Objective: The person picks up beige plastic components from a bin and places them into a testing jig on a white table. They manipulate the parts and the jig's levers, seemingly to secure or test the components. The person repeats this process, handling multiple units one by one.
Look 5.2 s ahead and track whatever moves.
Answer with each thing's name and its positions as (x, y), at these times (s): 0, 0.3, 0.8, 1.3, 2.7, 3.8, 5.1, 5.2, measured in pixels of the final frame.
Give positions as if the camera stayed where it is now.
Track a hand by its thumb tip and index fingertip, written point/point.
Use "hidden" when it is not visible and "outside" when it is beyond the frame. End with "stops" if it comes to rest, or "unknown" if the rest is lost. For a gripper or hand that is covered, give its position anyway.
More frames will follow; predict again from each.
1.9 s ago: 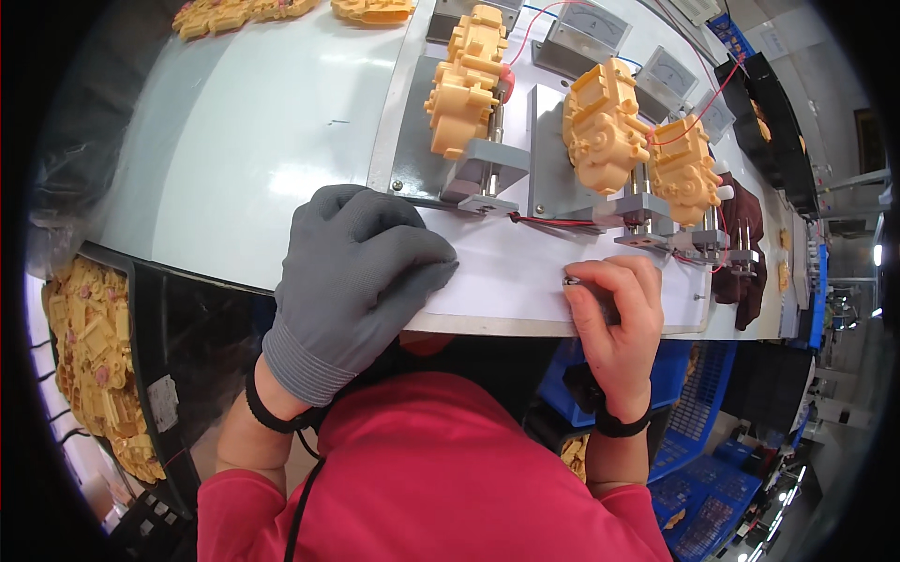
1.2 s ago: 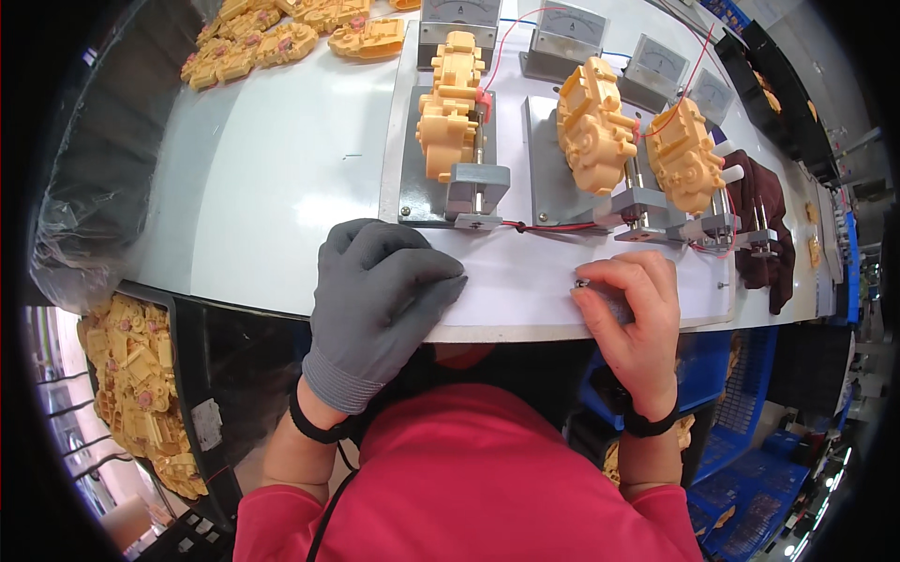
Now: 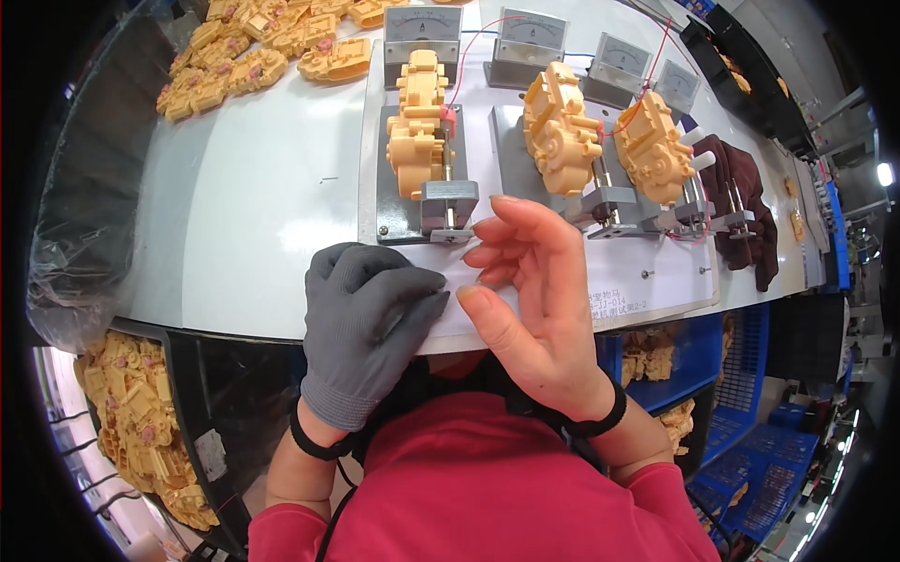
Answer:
left hand: (428, 301)/(428, 281) (428, 309)/(430, 290) (426, 308)/(428, 288) (423, 299)/(425, 280) (66, 162)/(75, 126) (392, 268)/(378, 191) (354, 271)/(349, 204) (354, 272)/(347, 207)
right hand: (457, 304)/(496, 203) (459, 305)/(491, 209) (456, 306)/(488, 211) (447, 309)/(472, 213) (516, 323)/(528, 258) (563, 300)/(567, 279) (544, 299)/(558, 285) (543, 298)/(558, 287)

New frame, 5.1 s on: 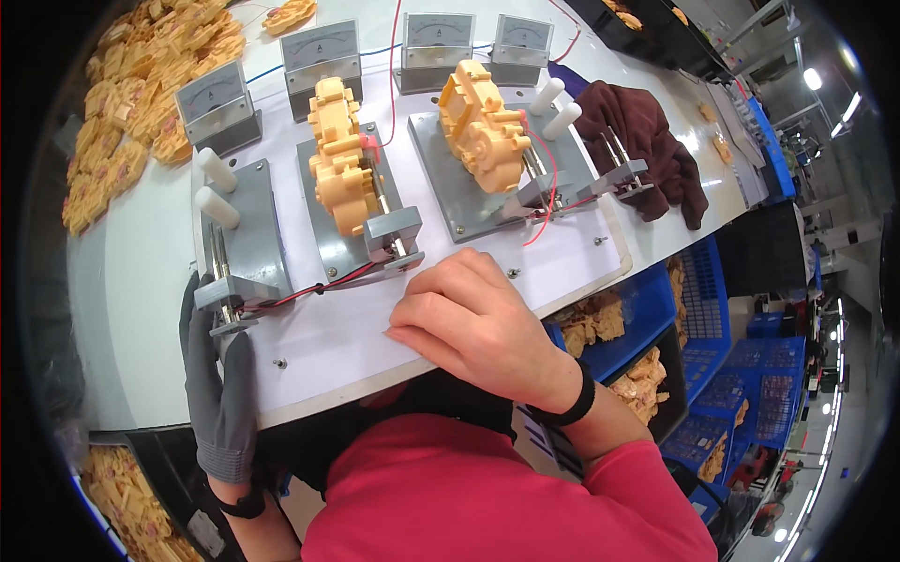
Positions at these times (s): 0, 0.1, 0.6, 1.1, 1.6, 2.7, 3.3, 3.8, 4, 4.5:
left hand: (231, 348)/(209, 287) (233, 349)/(210, 290) (239, 348)/(213, 284) (241, 346)/(211, 280) (242, 344)/(212, 280) (219, 334)/(219, 299) (215, 329)/(213, 295) (211, 333)/(212, 297) (205, 326)/(188, 292) (220, 341)/(211, 306)
right hand: (401, 332)/(405, 318) (400, 330)/(405, 319) (411, 330)/(412, 321) (411, 327)/(412, 318) (415, 324)/(431, 287) (395, 330)/(406, 285) (389, 329)/(406, 321) (384, 327)/(400, 316) (387, 329)/(404, 317) (395, 329)/(406, 321)

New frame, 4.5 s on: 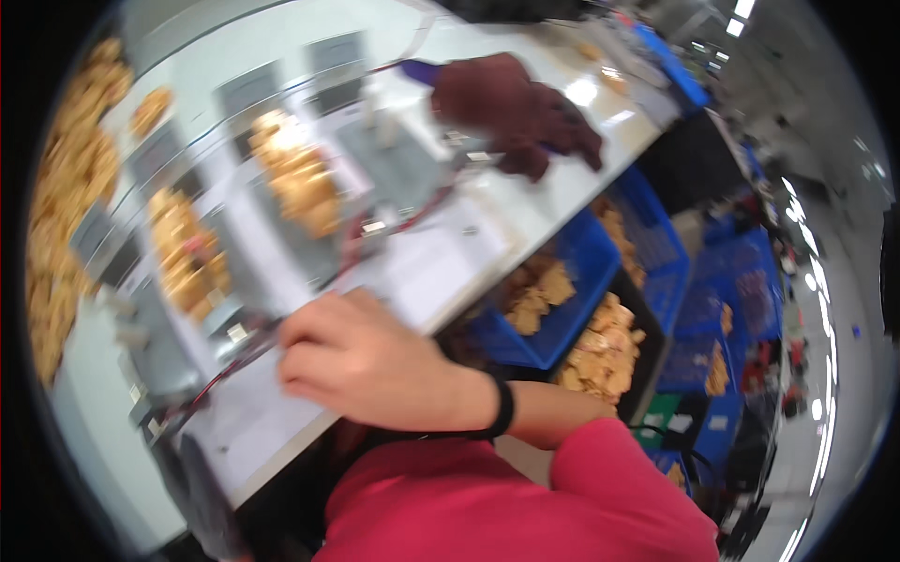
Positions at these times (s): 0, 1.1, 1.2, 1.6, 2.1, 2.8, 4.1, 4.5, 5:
left hand: (184, 438)/(169, 409) (202, 439)/(161, 390) (202, 441)/(161, 391) (201, 436)/(159, 389) (116, 424)/(66, 344) (184, 320)/(190, 185) (176, 320)/(169, 162) (190, 314)/(200, 177) (135, 374)/(116, 202)
right hand: (301, 387)/(305, 378) (323, 378)/(315, 371) (323, 378)/(315, 371) (323, 380)/(318, 374) (294, 375)/(290, 256) (281, 366)/(270, 262) (297, 365)/(278, 283) (292, 371)/(265, 292) (285, 357)/(264, 277)

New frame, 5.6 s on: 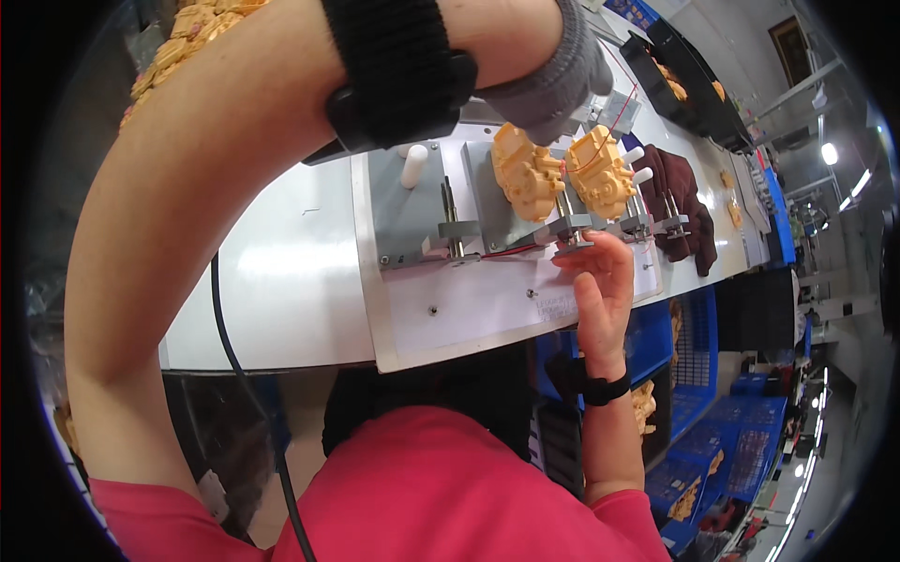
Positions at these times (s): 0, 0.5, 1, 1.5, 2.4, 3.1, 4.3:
beige plastic gearbox: (526, 170) (526, 170) (526, 170) (519, 170) (632, 335) outside hidden
grey metal jig plunger: (575, 246) (575, 246) (575, 246) (576, 265) hidden hidden (553, 237)
left hand: (537, 112)/(567, 91) (466, 120)/(487, 92) (480, 173)/(549, 123) (484, 170)/(520, 149) (611, 385)/(614, 251) (610, 457)/(699, 365) (382, 319)/(375, 250)
right hand: (569, 278)/(585, 232) (573, 291)/(593, 235) (543, 292)/(567, 230) (545, 271)/(561, 251) (594, 376)/(661, 307) outside (594, 281)/(594, 271)

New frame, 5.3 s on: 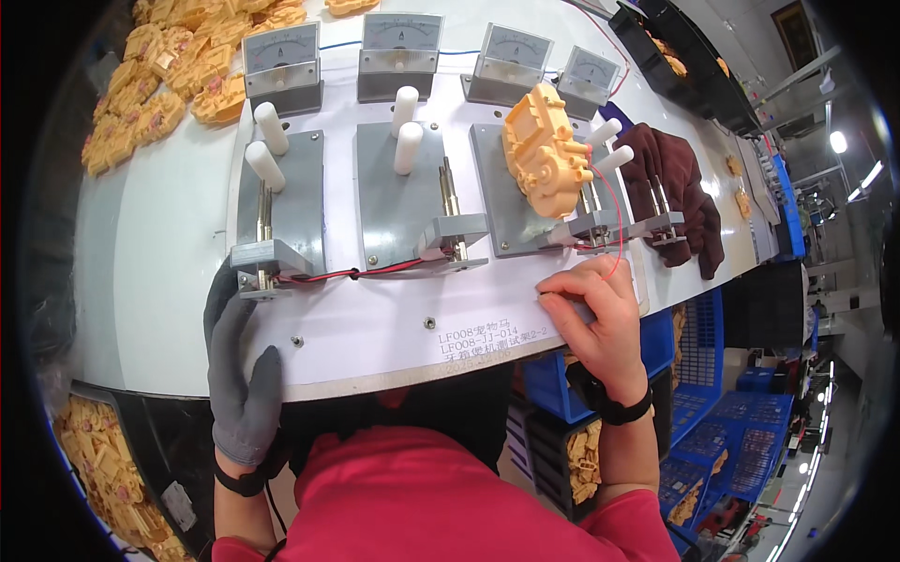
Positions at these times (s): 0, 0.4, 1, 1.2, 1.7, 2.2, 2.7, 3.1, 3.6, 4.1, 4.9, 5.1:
beige plastic gearbox: (546, 150) (546, 150) (546, 150) (546, 150) (546, 150) (546, 150) (546, 150) (546, 150) (546, 150) (546, 150) (614, 337) (621, 371)
left hand: (260, 362)/(247, 294) (259, 359)/(247, 289) (258, 356)/(246, 285) (259, 353)/(244, 283) (256, 350)/(241, 280) (250, 350)/(236, 280) (249, 305)/(236, 248) (252, 298)/(237, 243) (247, 334)/(230, 270) (482, 154)/(608, 87) (658, 456)/(725, 287) (598, 110)/outside
right hand: (544, 299)/(552, 289) (543, 298)/(552, 290) (544, 296)/(554, 288) (538, 299)/(553, 291) (531, 304)/(556, 293) (572, 277)/(605, 232) (518, 298)/(537, 278) (521, 303)/(533, 295) (545, 298)/(555, 293) (566, 262)/(590, 219) (589, 399)/(628, 321) (620, 380)/(621, 366)

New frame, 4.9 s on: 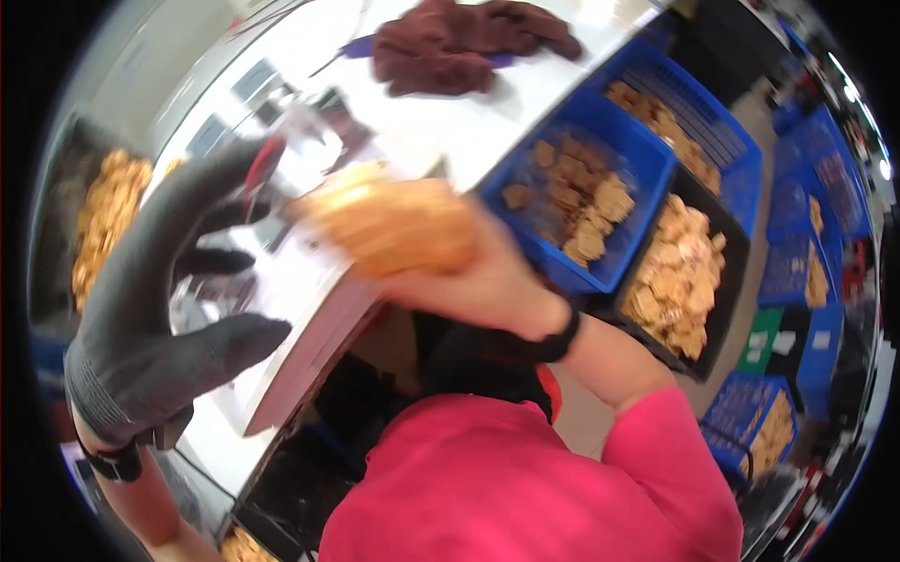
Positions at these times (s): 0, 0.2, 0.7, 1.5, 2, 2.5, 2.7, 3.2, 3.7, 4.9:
beige plastic gearbox: (391, 222) (590, 214) hidden hidden hidden hidden hidden hidden hidden hidden
beige plastic gearbox: hidden hidden (165, 293) (149, 357) (153, 342) (149, 327) (141, 312) (160, 324) stops
beige plastic gearbox: (143, 339) (143, 339) (143, 339) (143, 339) (143, 339) (143, 339) (143, 339) (143, 339) (152, 327) (101, 290)
grey metal jig plunger: (186, 365) (186, 365) (186, 365) (186, 365) (190, 364) (195, 381) (194, 380) (185, 370) stops
left hand: (285, 339)/(249, 147) (104, 274)/(109, 202) (171, 310)/(153, 286) (168, 373)/(148, 346) (170, 358)/(154, 330) (162, 339)/(143, 321) (152, 329)/(134, 299) (198, 366)/(165, 301) (168, 344)/(147, 313) (99, 331)/(101, 291)
right hand: (383, 299)/(384, 199) (599, 223)/(598, 208) (662, 203)/(665, 197) (215, 364)/(186, 319) (223, 375)/(195, 343) (222, 393)/(202, 366) (223, 395)/(200, 366) (223, 388)/(194, 358) (235, 354)/(218, 316) (249, 287)/(228, 256)

